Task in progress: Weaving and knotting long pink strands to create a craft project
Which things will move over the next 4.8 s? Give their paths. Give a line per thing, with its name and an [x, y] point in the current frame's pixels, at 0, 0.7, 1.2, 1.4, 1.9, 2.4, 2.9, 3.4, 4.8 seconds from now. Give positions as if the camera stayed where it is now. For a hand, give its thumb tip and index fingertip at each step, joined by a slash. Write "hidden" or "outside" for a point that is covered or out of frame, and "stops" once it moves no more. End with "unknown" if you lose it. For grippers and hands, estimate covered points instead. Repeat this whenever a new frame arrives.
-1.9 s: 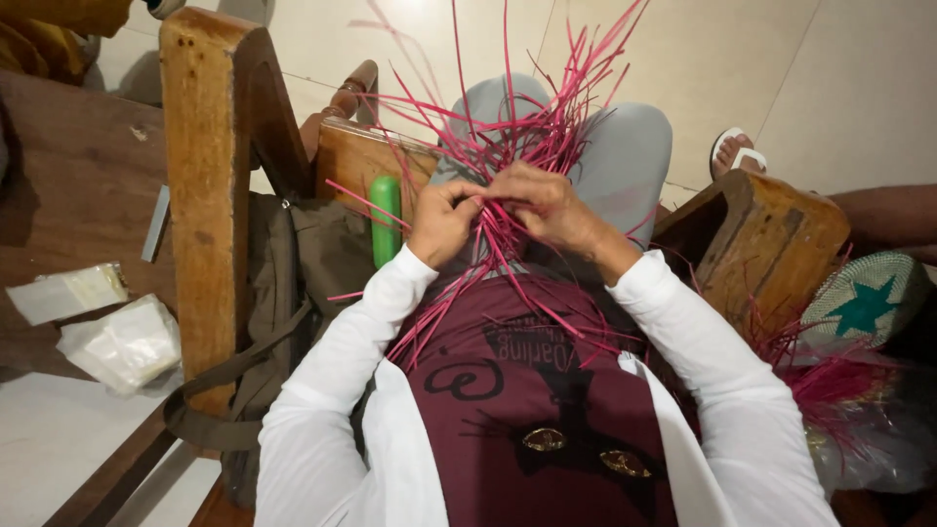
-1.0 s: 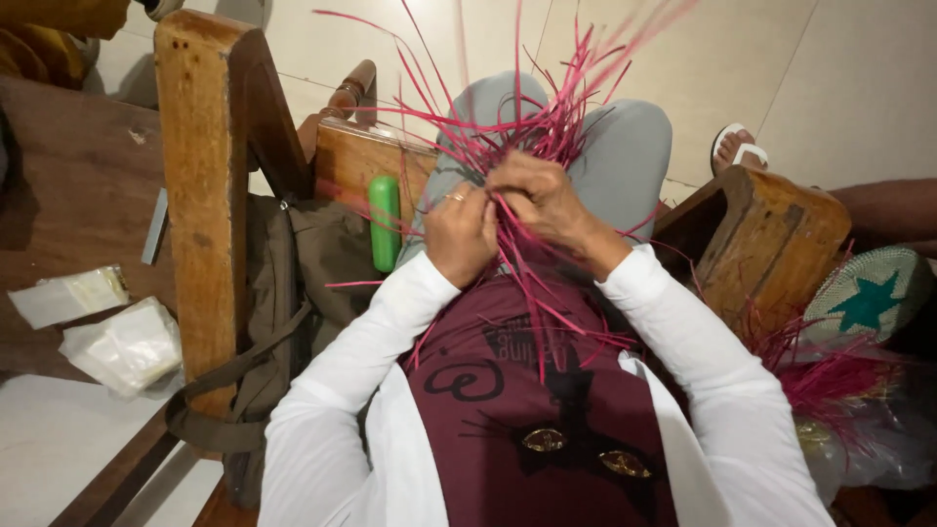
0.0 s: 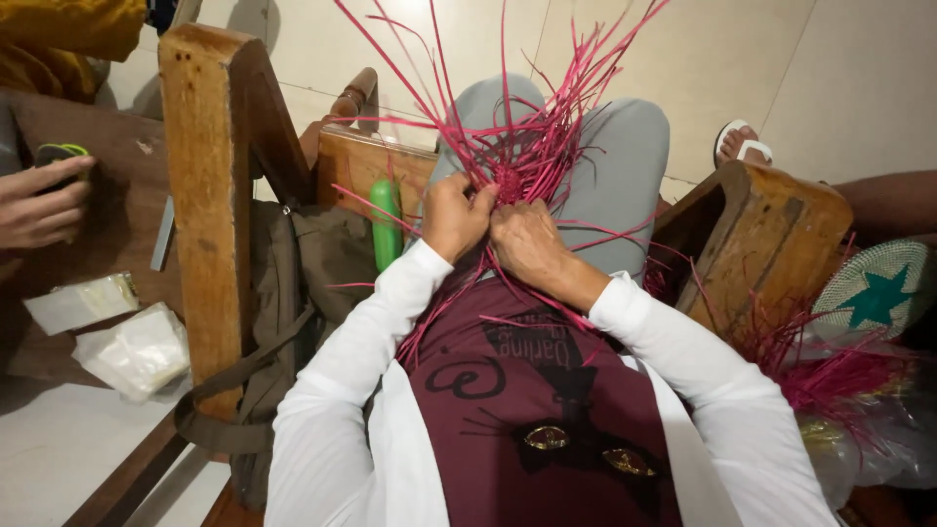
pink woven straw piece: [507, 179] [504, 182] [517, 189] [512, 194] [515, 188] [510, 188] [522, 190] [521, 191] [562, 221]
bundle of loose pink strands: [776, 359] [776, 359] [776, 359] [776, 359] [730, 418] [729, 418] [733, 405] [753, 351] [811, 378]
left hand: [488, 186]/[481, 194] [470, 179]/[456, 182] [500, 195]/[469, 207] [495, 193]/[468, 200] [493, 188]/[467, 192] [493, 187]/[464, 194] [496, 188]/[469, 196] [495, 189]/[469, 197] [514, 213]/[497, 205]
right hand: [496, 236]/[499, 229] [488, 229]/[496, 230] [642, 218]/[649, 215] [787, 302]/[775, 301] [738, 423]/[726, 410] [764, 434]/[758, 434] [744, 429]/[752, 404] [755, 395]/[771, 392] [722, 299]/[714, 305]

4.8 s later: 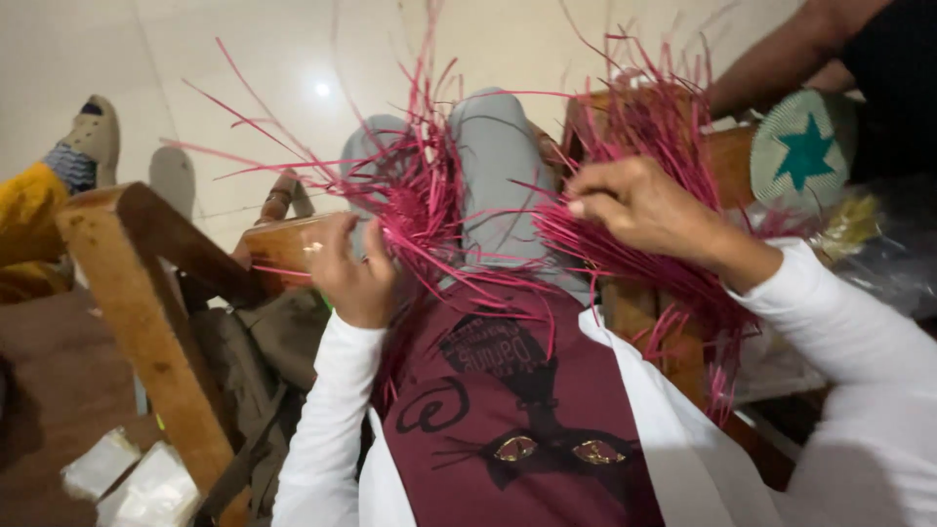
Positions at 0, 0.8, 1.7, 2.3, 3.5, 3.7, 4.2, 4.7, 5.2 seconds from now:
pink woven straw piece: [410, 205] [284, 199] [284, 199] [284, 199] [284, 199] [284, 199] [361, 201] [370, 199] [355, 197]
bundle of loose pink strands: [659, 234] [641, 179] stops
single pink strand: hidden [339, 206] [264, 124] [208, 63] [407, 222] [368, 206] hidden hidden hidden
left hand: [376, 217]/[360, 217] [325, 227]/[340, 222] [226, 253]/[225, 245] [316, 165]/[327, 173] [402, 228]/[413, 225] [331, 209]/[332, 205] [370, 216]/[371, 220] [384, 211]/[389, 214] [380, 215]/[385, 216]
right hand: [573, 207]/[571, 215] [370, 175]/[371, 183] outside [384, 158]/[383, 152] [412, 206]/[414, 214] [381, 193]/[384, 201] [372, 189]/[374, 182] [383, 215]/[364, 185] [362, 209]/[356, 202]

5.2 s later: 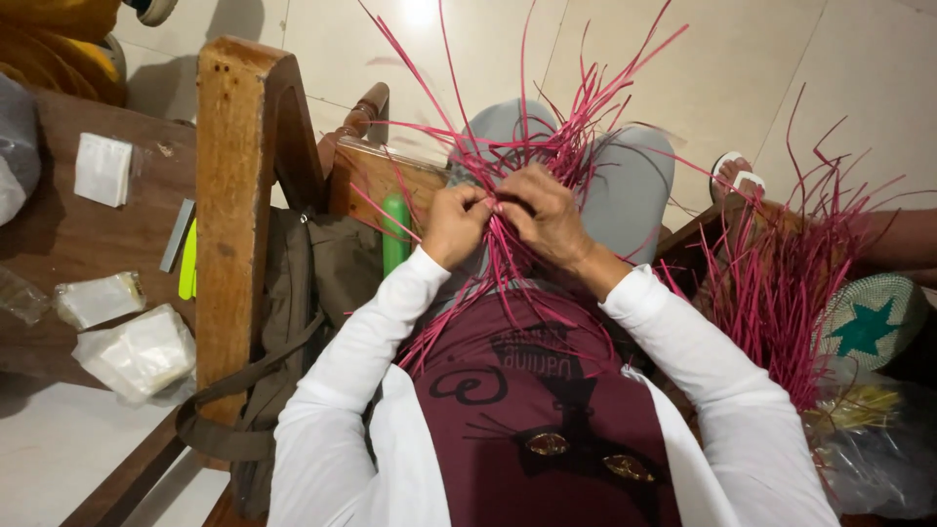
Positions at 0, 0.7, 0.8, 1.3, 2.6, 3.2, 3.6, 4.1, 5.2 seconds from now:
pink woven straw piece: [504, 187] [511, 185] [512, 180] [516, 188] [517, 180] [519, 174] [517, 187] [510, 192] [511, 202]
left hand: [491, 201]/[495, 204] [496, 208]/[499, 208] [505, 215]/[500, 217] [501, 202]/[500, 203] [503, 210]/[511, 198] [500, 209]/[499, 197] [487, 198]/[488, 200] [474, 210]/[450, 232] [484, 210]/[486, 211]
right hand: [497, 198]/[496, 189] [511, 208]/[503, 209] [508, 196]/[499, 197] [520, 199]/[523, 186] [511, 211]/[507, 200] [461, 199]/[454, 195] [431, 221]/[425, 207] [497, 220]/[500, 209] [486, 263]/[475, 264]

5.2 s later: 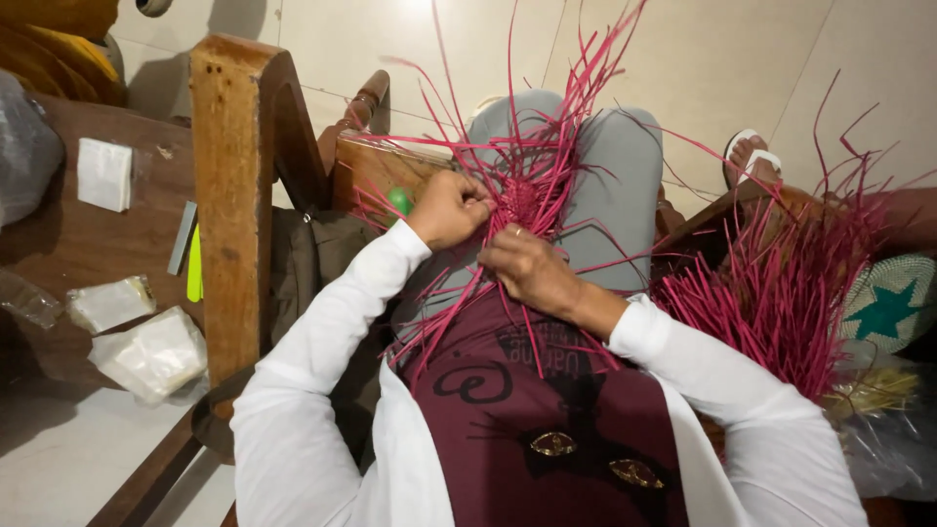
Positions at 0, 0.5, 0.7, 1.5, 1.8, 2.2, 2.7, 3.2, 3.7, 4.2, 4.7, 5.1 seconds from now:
left hand: [488, 205]/[491, 206] [491, 209]/[503, 209] [493, 209]/[504, 211] [489, 213]/[493, 217] [491, 212]/[498, 217] [491, 212]/[501, 218] [495, 210]/[494, 219] [492, 208]/[501, 216] [492, 210]/[502, 215] [495, 213]/[508, 217] [501, 217]/[511, 219] [499, 208]/[500, 213]
right hand: [491, 262]/[480, 263] [506, 241]/[511, 241] [518, 231]/[516, 234] [511, 215]/[505, 191] [493, 222]/[491, 210] [513, 249]/[512, 246] [495, 198]/[490, 185] [479, 276]/[479, 276] [521, 243]/[514, 243] [508, 248]/[506, 251] [506, 206]/[503, 203] [488, 266]/[489, 271]

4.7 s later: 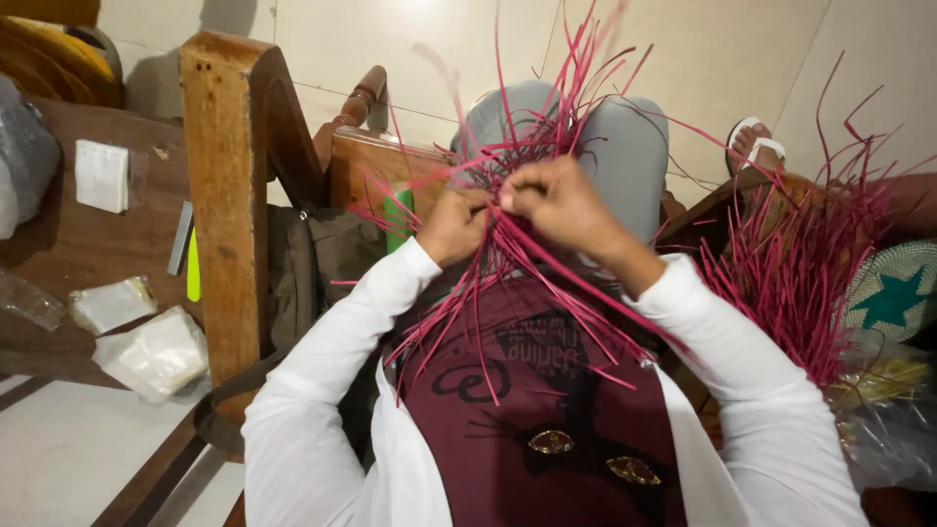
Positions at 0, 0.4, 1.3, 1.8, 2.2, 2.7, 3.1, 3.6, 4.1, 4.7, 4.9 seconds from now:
pink woven straw piece: [507, 190] [515, 197] [516, 200] [509, 207] [510, 198] [511, 199] [523, 203] [505, 190] stops
left hand: [497, 212]/[507, 213] [494, 202]/[496, 207] [508, 214]/[505, 210] [497, 209]/[494, 214] [504, 214]/[501, 198] [497, 217]/[505, 204] [502, 194]/[491, 205] [501, 207]/[495, 215] [484, 198]/[482, 206] [485, 199]/[494, 205] [488, 201]/[493, 212]
right hand: [500, 200]/[497, 197] [483, 261]/[485, 266] [516, 228]/[513, 226] [530, 186]/[518, 181] [510, 214]/[505, 208] [505, 221]/[507, 215] [398, 292]/[395, 297] [506, 215]/[500, 189] [494, 197]/[491, 199] [503, 205]/[505, 207] [503, 231]/[494, 228]

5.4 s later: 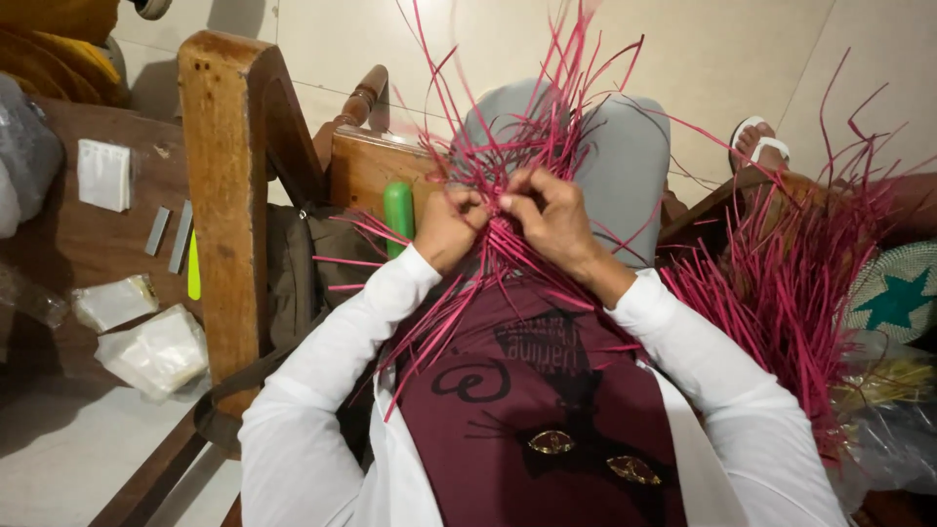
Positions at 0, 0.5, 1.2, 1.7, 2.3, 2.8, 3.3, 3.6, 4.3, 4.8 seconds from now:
pink woven straw piece: [504, 187] [505, 186] [507, 189] [511, 193] [513, 189] [520, 185] [521, 186] [523, 186] [519, 175] [522, 170]
left hand: [488, 204]/[489, 207] [493, 207]/[491, 212] [503, 213]/[502, 213] [499, 218]/[505, 222] [500, 198]/[500, 204] [516, 189]/[507, 196] [510, 189]/[505, 184] [502, 194]/[496, 191] [509, 190]/[500, 177] [506, 188]/[503, 162]
right hand: [500, 197]/[506, 194] [500, 225]/[494, 228] [501, 212]/[502, 205] [513, 215]/[509, 218] [519, 246]/[513, 236] [539, 274]/[526, 279] [536, 254]/[540, 142] [524, 273]/[523, 274] [511, 195]/[504, 178] [508, 196]/[506, 193]

